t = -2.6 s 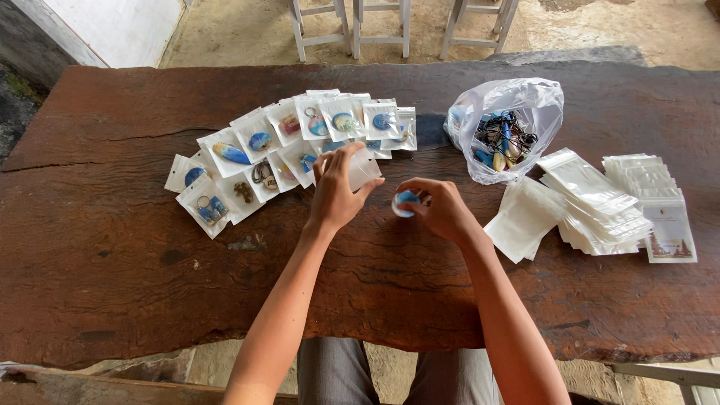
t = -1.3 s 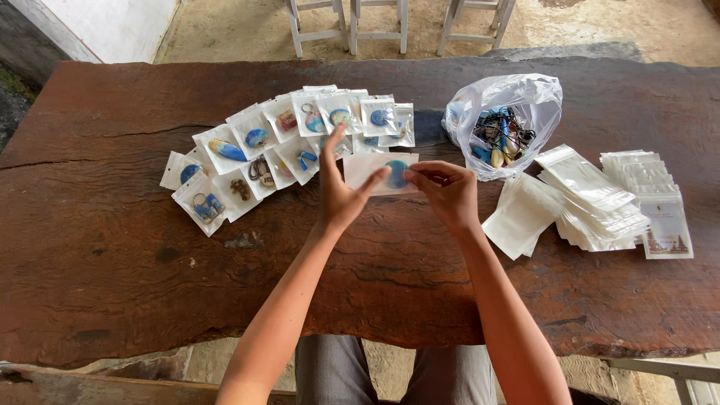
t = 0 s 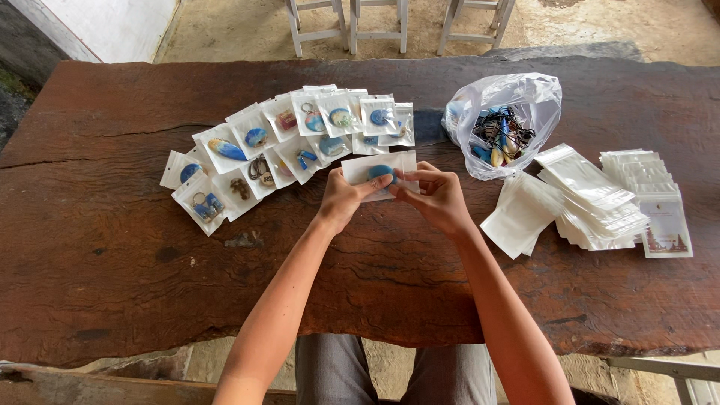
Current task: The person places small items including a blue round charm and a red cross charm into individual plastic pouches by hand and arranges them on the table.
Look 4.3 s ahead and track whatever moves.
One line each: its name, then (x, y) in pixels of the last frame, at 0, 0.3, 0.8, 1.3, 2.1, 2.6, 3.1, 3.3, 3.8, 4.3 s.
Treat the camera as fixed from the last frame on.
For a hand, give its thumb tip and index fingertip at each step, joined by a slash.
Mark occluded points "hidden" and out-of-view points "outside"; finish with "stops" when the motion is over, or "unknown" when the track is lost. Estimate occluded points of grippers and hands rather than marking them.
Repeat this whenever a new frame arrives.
blue round charm: (381, 175) (386, 174) (383, 168) (380, 171) (390, 197) (392, 203) (388, 200) (390, 197) (390, 195) (384, 168)
white plastic zip pouch: (379, 177) (384, 171) (385, 169) (384, 171) (393, 193) (393, 199) (391, 195) (391, 192) (392, 188) (386, 158)
left hand: (387, 184)/(380, 174) (399, 197)/(389, 173) (387, 184)/(385, 171) (386, 175)/(388, 170) (398, 177)/(398, 174) (397, 176)/(395, 175) (390, 170)/(388, 176) (389, 170)/(388, 174) (386, 166)/(386, 167) (337, 149)/(363, 151)
right hand: (391, 191)/(394, 174) (395, 183)/(400, 168) (394, 182)/(398, 169) (398, 181)/(398, 168) (401, 177)/(405, 171) (396, 181)/(396, 180) (398, 181)/(403, 182) (400, 176)/(408, 186) (408, 165)/(407, 186) (392, 164)/(395, 164)

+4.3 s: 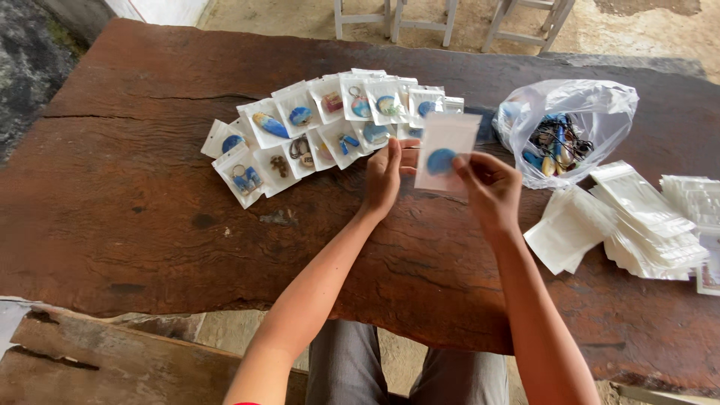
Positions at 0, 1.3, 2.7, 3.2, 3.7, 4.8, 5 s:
blue round charm: (441, 162) (257, 146) stops
white plastic zip pouch: (446, 152) (255, 139) stops
red cross charm: hidden hidden hidden hidden hidden (485, 167) (444, 173)
left hand: (395, 136)/(418, 142) (426, 180)/(427, 178) (458, 180)/(451, 188) (468, 175)/(460, 184) (467, 175)/(458, 182) (457, 174)/(455, 175) (448, 171)/(451, 156)
right hand: (452, 160)/(455, 159) (245, 155)/(247, 141) (581, 167)/(583, 158) (561, 181)/(561, 170) (553, 123)/(545, 127) (489, 169)/(495, 158) (444, 163)/(449, 155)

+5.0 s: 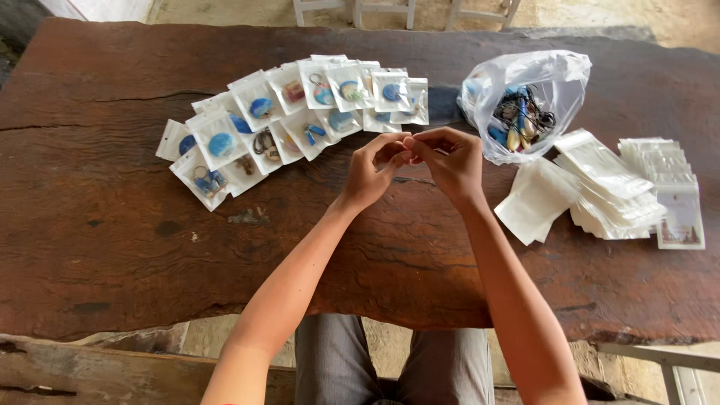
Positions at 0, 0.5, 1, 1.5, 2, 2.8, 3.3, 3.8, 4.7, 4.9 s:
red cross charm: (412, 155) (408, 160) (398, 160) (404, 163) (410, 210) stops
white plastic zip pouch: (534, 202) (534, 202) (534, 202) (534, 202) (534, 202) (537, 202) (449, 149) (367, 128) (393, 136) (393, 132)
left hand: (414, 152)/(415, 137) (407, 144)/(407, 141) (401, 138)/(403, 153) (411, 150)/(412, 150) (416, 209)/(414, 199) (417, 167)/(414, 171) (361, 134)/(366, 135) (396, 145)/(385, 150) (401, 154)/(393, 161) (403, 157)/(394, 162)
right hand: (408, 144)/(413, 136) (409, 141)/(412, 143) (404, 155)/(401, 146) (422, 157)/(420, 160) (564, 171)/(559, 174) (556, 195)/(574, 189) (484, 151)/(482, 150) (394, 145)/(392, 143) (406, 162)/(411, 162) (404, 167)/(413, 169)

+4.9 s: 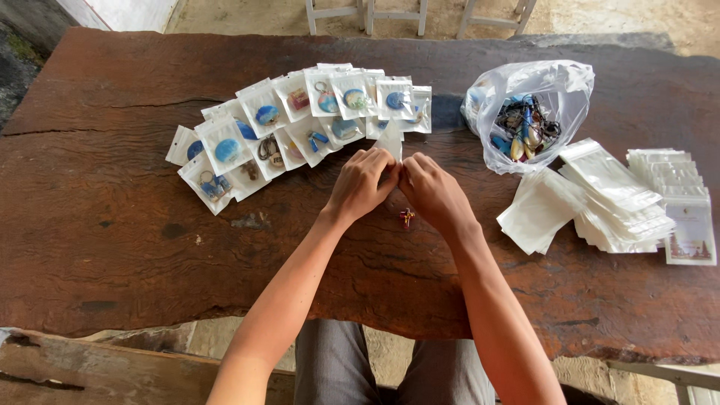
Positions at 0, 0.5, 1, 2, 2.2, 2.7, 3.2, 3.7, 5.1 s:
red cross charm: (406, 217) (406, 217) (406, 217) (406, 217) (406, 217) (406, 217) (405, 213) (422, 160) (405, 171)
white plastic zip pouch: (390, 142) (383, 141) (387, 155) (376, 165) (377, 166) (378, 166) (369, 149) (381, 156) (394, 168)
left hand: (399, 166)/(391, 172) (394, 166)/(393, 176) (394, 177)/(384, 186) (408, 188)/(412, 145) (408, 186)/(411, 147) (406, 185)/(416, 151) (387, 160)/(371, 117) (402, 170)/(386, 124) (394, 174)/(385, 137)
right hand: (401, 177)/(409, 179) (400, 172)/(408, 176) (413, 169)/(416, 176) (407, 173)/(393, 174) (395, 178)/(388, 195) (389, 194)/(377, 183) (408, 225)/(399, 197) (427, 163)/(428, 156) (411, 183)/(410, 174)

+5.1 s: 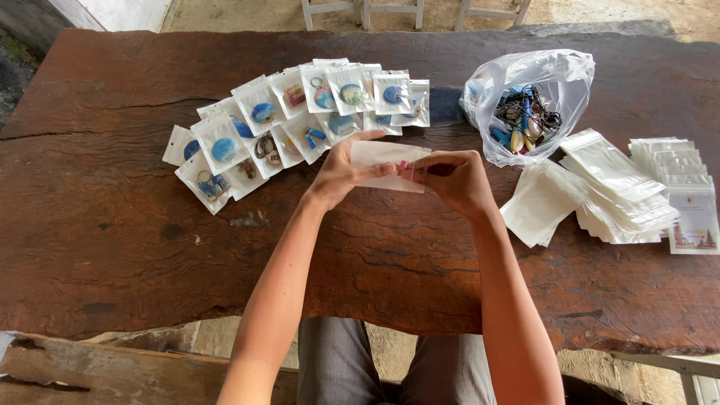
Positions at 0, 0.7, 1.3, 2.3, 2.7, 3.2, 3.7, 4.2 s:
white plastic zip pouch: (389, 165) (387, 165) (386, 162) (389, 161) (388, 161) (390, 162) (391, 162) (404, 163)
left hand: (390, 171)/(380, 134) (381, 167)/(378, 160) (379, 164)/(373, 158) (389, 153)/(386, 153) (397, 172)/(389, 155) (393, 172)/(387, 158) (395, 149)/(397, 152) (396, 160)/(395, 160)
right hand: (407, 180)/(406, 171) (415, 168)/(406, 164) (413, 162)/(406, 172) (403, 164)/(395, 157) (403, 166)/(398, 157) (404, 173)/(400, 162) (404, 168)/(399, 160) (419, 161)/(426, 139)

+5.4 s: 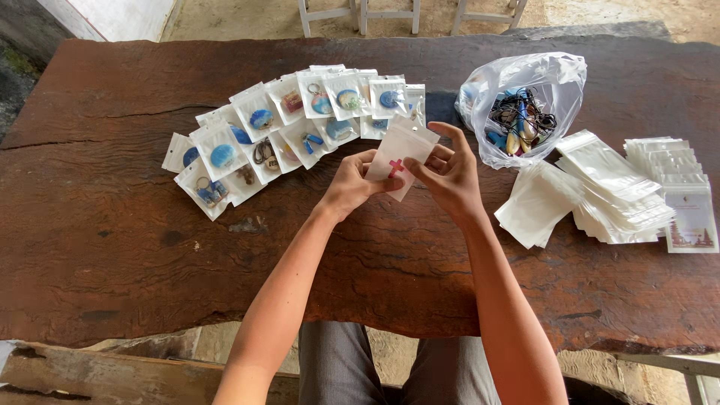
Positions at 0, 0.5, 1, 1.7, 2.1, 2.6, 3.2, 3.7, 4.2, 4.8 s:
red cross charm: (396, 166) (396, 160) (399, 163) (399, 166) (399, 162) (396, 158) (405, 177) (396, 190) (394, 191) (387, 180)
white plastic zip pouch: (402, 158) (401, 154) (402, 153) (400, 157) (400, 153) (396, 149) (406, 169) (397, 181) (396, 182) (388, 170)
left hand: (408, 185)/(402, 162) (398, 164)/(400, 161) (398, 160)/(399, 162) (410, 180)/(405, 164) (404, 167)/(398, 161) (404, 164)/(397, 156) (401, 168)/(399, 160) (395, 156)/(393, 159) (394, 157)/(392, 166) (376, 144)/(379, 160)
right hand: (405, 165)/(430, 121) (409, 161)/(428, 127) (401, 163)/(426, 127) (404, 165)/(430, 130) (402, 165)/(425, 125) (401, 167)/(425, 129) (408, 154)/(414, 144) (400, 159)/(402, 163) (398, 161)/(407, 176) (390, 163)/(391, 149)

